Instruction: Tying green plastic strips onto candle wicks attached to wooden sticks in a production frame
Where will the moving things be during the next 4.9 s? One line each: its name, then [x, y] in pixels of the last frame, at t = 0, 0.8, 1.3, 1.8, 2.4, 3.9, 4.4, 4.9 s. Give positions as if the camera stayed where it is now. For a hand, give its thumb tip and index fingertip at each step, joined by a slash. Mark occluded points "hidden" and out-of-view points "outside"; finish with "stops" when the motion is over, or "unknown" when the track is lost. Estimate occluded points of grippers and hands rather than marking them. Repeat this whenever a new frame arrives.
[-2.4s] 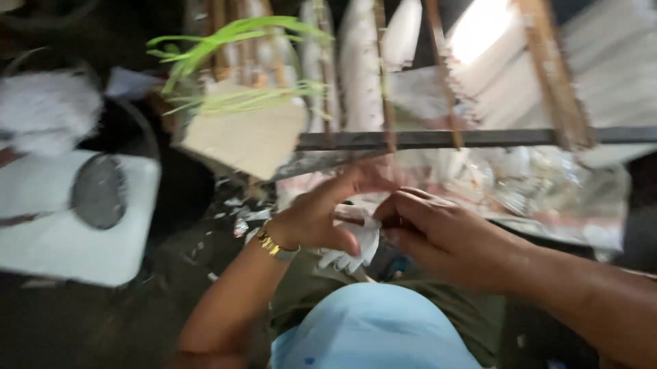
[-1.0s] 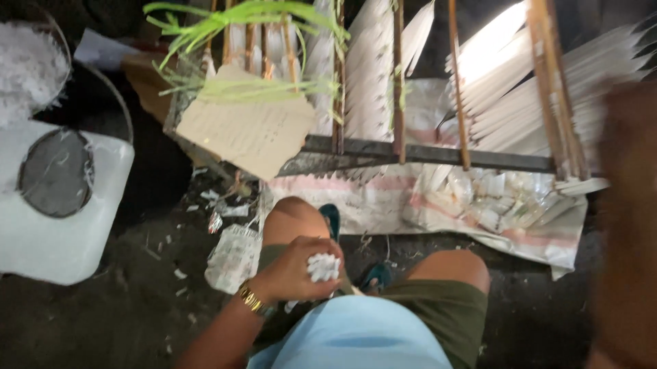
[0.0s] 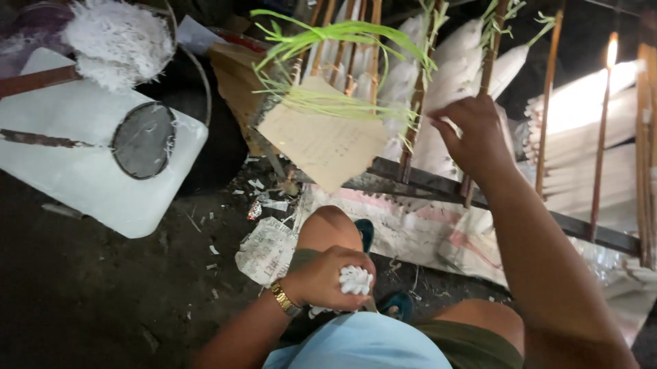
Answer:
bunch of white candles: [352, 282] [349, 280] [341, 283] [349, 277] [347, 278] [354, 297] [361, 287] [367, 296]
green plastic strip: hidden [428, 96] [512, 207] [381, 281] [378, 274] [377, 252] [428, 242] [397, 254]
left hand: [371, 299]/[373, 284] [365, 296]/[371, 273] [364, 292]/[363, 284] [371, 291]/[372, 275] [368, 293]/[368, 277] [368, 261]/[384, 261] [377, 253]/[390, 246] [388, 257]/[399, 252]
right hand: [431, 122]/[429, 116] [441, 110]/[433, 108] [508, 221]/[490, 220] [395, 283]/[394, 280] [395, 274]/[392, 274] [382, 253]/[380, 259] [500, 231]/[493, 220] [400, 254]/[405, 226]

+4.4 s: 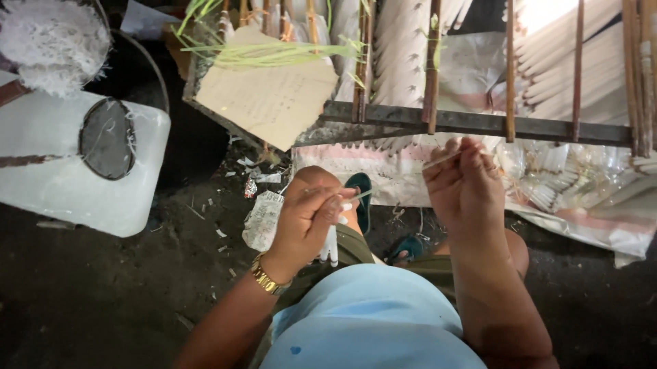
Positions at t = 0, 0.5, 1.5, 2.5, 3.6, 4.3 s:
bunch of white candles: [331, 238] [338, 245] [324, 232] [321, 248] [412, 222] [412, 205]
green plastic strip: [395, 179] [363, 198] [339, 235] [323, 222] [464, 165] [417, 184]
left hand: [340, 201]/[354, 192] [353, 203]/[364, 196] [333, 243]/[344, 241] [295, 205]/[309, 206] [396, 210]/[405, 205] [433, 157]/[431, 170]
right hand: [472, 153]/[464, 143] [367, 198]/[369, 168] [349, 234]/[343, 235] [325, 237]/[326, 221] [540, 183]/[526, 185] [401, 199]/[406, 192]

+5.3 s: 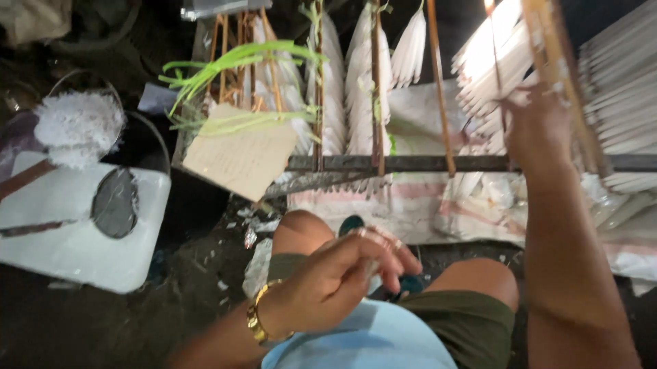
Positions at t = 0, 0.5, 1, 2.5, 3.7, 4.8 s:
bunch of white candles: [374, 283] [343, 262] [338, 271] [325, 272] [315, 274] [443, 122]
thin dark wooden stick: [499, 72] hidden hidden [476, 77] [455, 66] outside
light brown wooden stick: [440, 87] [440, 87] [440, 87] [440, 87] [445, 66] outside
green plastic strip: [375, 241] [342, 260] [339, 269] [340, 270] [324, 272] hidden
left hand: [371, 263]/[391, 270] [366, 276]/[354, 250] [358, 283]/[350, 256] [364, 283]/[352, 258] [348, 285]/[340, 260] outside
right hand: [517, 127]/[492, 108] [480, 321]/[483, 316] [517, 316]/[530, 292] [522, 175]/[517, 148] [463, 125]/[468, 109] outside

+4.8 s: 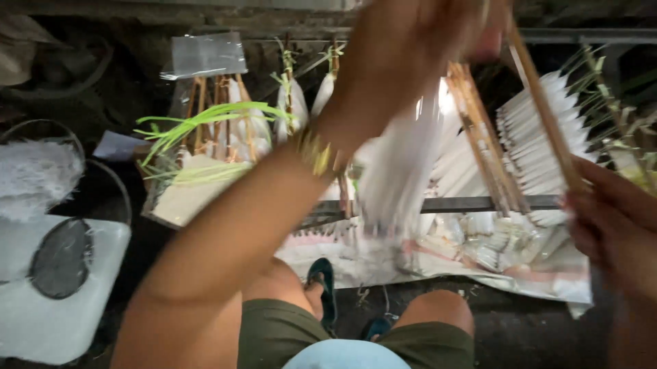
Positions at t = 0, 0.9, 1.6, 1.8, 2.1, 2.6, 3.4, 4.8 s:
bunch of white candles: [395, 169] hidden [408, 94] [392, 98] [358, 104] [358, 107] [358, 118] [358, 118]
thin dark wooden stick: [544, 108] [599, 166] [505, 91] [448, 95] [396, 110] [378, 123] [380, 155] [380, 155]
light brown wooden stick: [547, 108] [596, 169] [510, 89] [446, 94] [392, 109] [375, 123] [376, 145] [376, 145]
tied bunch of white candles: hidden [439, 130] [418, 97] [388, 107] [358, 112] [358, 115] [357, 124] [357, 124]
green plastic strip: hidden hidden outside [409, 31] [373, 57] [365, 54] [366, 56] hidden
right hand: [569, 197]/[567, 162] outside [563, 211]/[561, 176] [484, 194]/[484, 168] [415, 184]/[416, 166] [385, 181]/[388, 159] [406, 189]/[401, 177] unknown

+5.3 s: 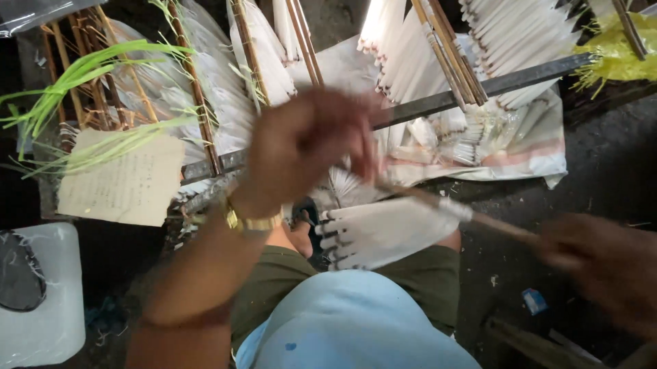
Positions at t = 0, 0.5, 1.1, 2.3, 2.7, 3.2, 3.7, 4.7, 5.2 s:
bunch of white candles: [385, 231] [328, 244] [235, 260] [254, 266] [253, 269] [242, 270] [242, 268] [238, 269] [233, 269]
thin wooden stick: [483, 218] [423, 258] [300, 232] [274, 252] [306, 234] [276, 70] [274, 163] stops
green plastic strip: hidden hidden hidden hidden hidden hidden hidden [105, 143] [203, 53]
left hand: [352, 124]/[363, 114] [340, 196]/[350, 152] [269, 268]/[259, 208] [272, 271]/[264, 254] [272, 274]/[263, 255] [262, 268]/[260, 263] [262, 268]/[256, 258] [247, 272]/[244, 249] [248, 269]/[246, 253]
right hand: [542, 266]/[507, 239] [355, 210]/[368, 204] [230, 240]/[220, 232] [255, 266]/[264, 259] [266, 269]/[295, 251] [424, 77]/[407, 67] [438, 85]/[402, 60] [95, 133]/[100, 134] outside

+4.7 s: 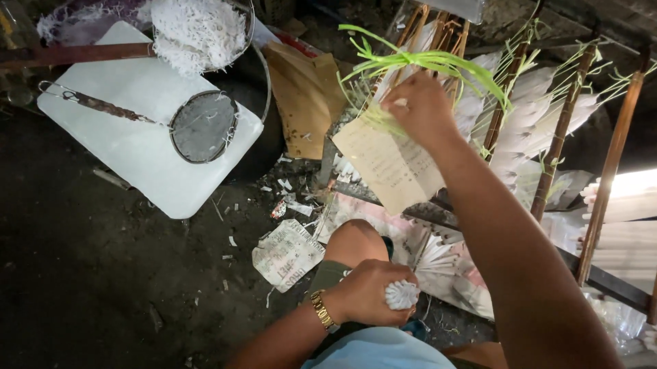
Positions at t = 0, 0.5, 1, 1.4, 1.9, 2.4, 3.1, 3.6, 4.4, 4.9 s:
bunch of white candles: [401, 295] [398, 292] [400, 297] [402, 288] [404, 291] [408, 295] [421, 312] [433, 313] [443, 303] [467, 288]
green plastic strip: [385, 113] [588, 144] [524, 205] [480, 247] [431, 294] [432, 298] [438, 288] [447, 287] [454, 273] [488, 287]
left hand: [412, 307]/[418, 284] [413, 305]/[419, 289] [417, 310]/[421, 298] [425, 302]/[426, 288] [424, 305]/[426, 289] [426, 314]/[427, 290] [439, 339]/[447, 291] [444, 288]/[450, 297] [453, 286]/[458, 290] [468, 281]/[480, 272]
right hand: [389, 102]/[389, 104] outside outside [564, 282]/[564, 275] [446, 302]/[448, 301] [431, 299]/[435, 295] [448, 287]/[446, 280] [460, 276]/[454, 270] [479, 281]/[481, 259] [492, 298]/[480, 295]

